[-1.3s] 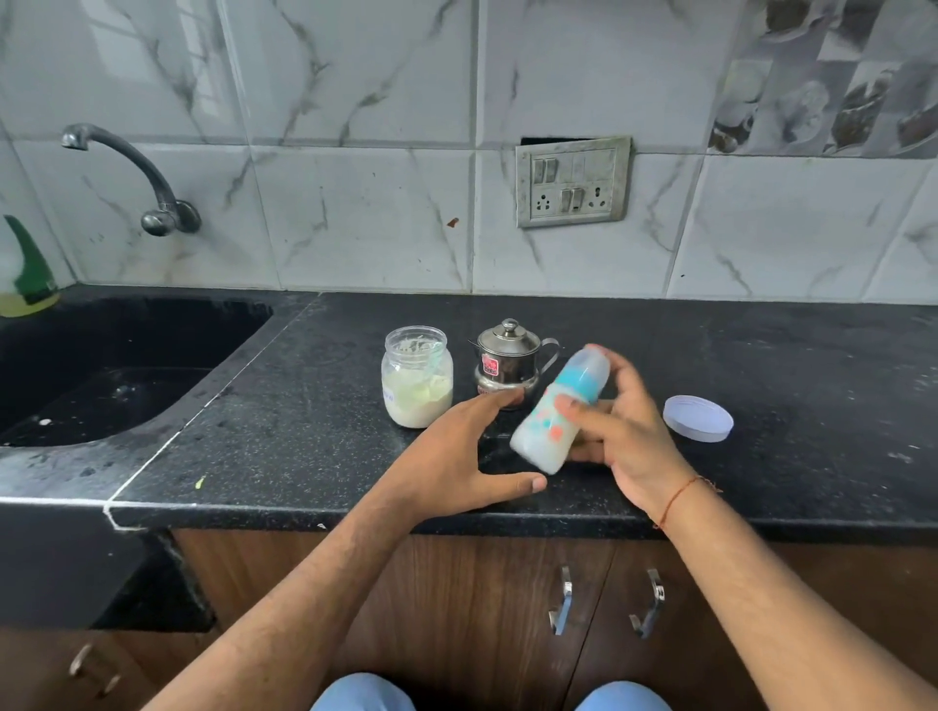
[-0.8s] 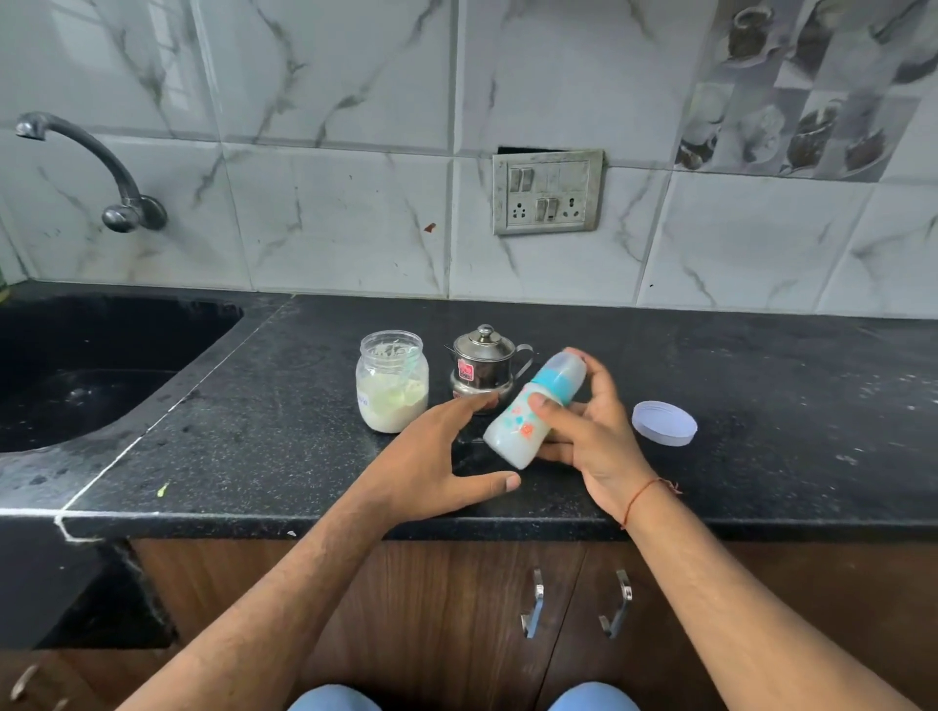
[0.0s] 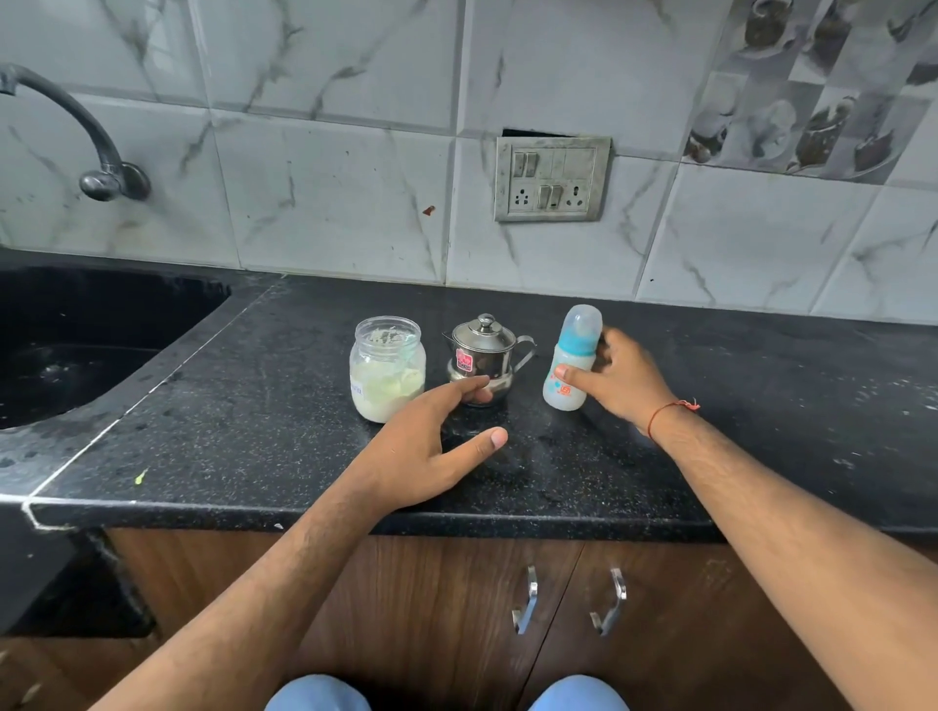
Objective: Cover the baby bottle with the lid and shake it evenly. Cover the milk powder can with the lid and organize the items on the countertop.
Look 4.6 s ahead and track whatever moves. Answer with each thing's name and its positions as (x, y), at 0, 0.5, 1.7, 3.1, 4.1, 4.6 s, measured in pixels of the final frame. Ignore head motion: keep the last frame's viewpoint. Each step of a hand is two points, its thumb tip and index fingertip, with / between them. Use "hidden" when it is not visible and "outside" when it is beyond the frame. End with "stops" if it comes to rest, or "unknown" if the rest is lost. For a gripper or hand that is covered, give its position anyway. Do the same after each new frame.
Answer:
clear milk powder jar: (387, 371) (387, 371) (473, 415) stops
round lavender jar lid: (670, 426) (670, 426) (508, 339) (473, 371) stops
left hand: (501, 431)/(482, 377) (439, 379)/(410, 343) (492, 460)/(474, 399) stops
right hand: (557, 378)/(575, 342) (545, 381)/(577, 333) (515, 341)/(542, 346) (500, 403)/(439, 365) (438, 336)/(481, 347) (481, 410)/(432, 359)

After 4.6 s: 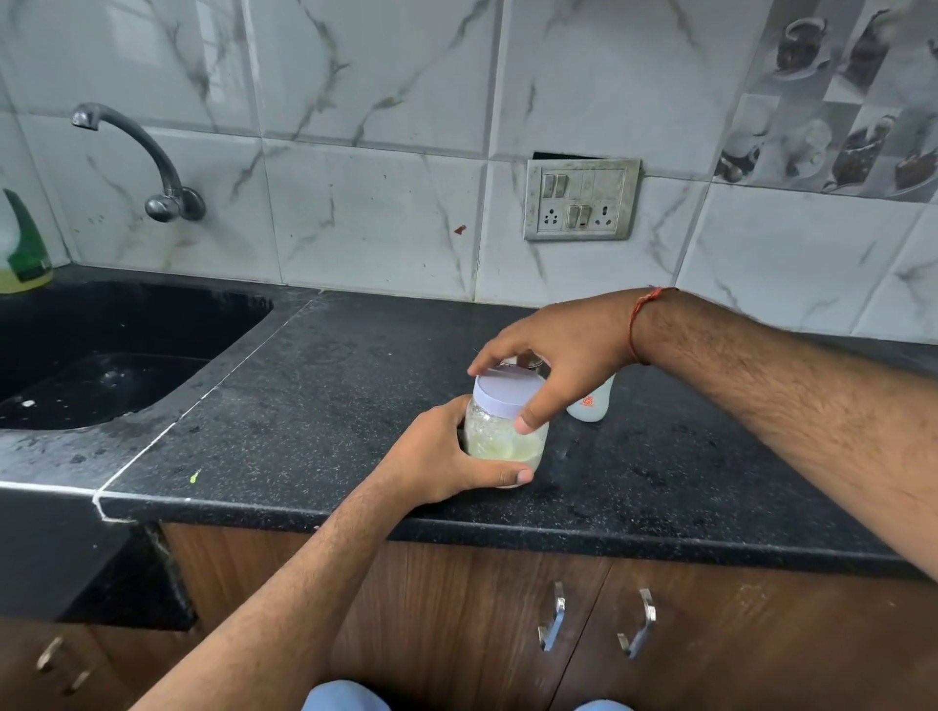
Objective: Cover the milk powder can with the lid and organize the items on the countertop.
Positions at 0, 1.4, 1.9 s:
baby bottle with blue collar: (594, 390) (597, 371) (594, 372)
clear milk powder jar: (504, 434) (420, 371) (428, 368)
round lavender jar lid: (507, 390) (420, 333) (430, 328)
left hand: (528, 477)/(502, 417) (436, 399)/(398, 358) (437, 398)/(411, 360)
right hand: (513, 423)/(466, 373) (578, 403)/(612, 369) (574, 408)/(604, 370)

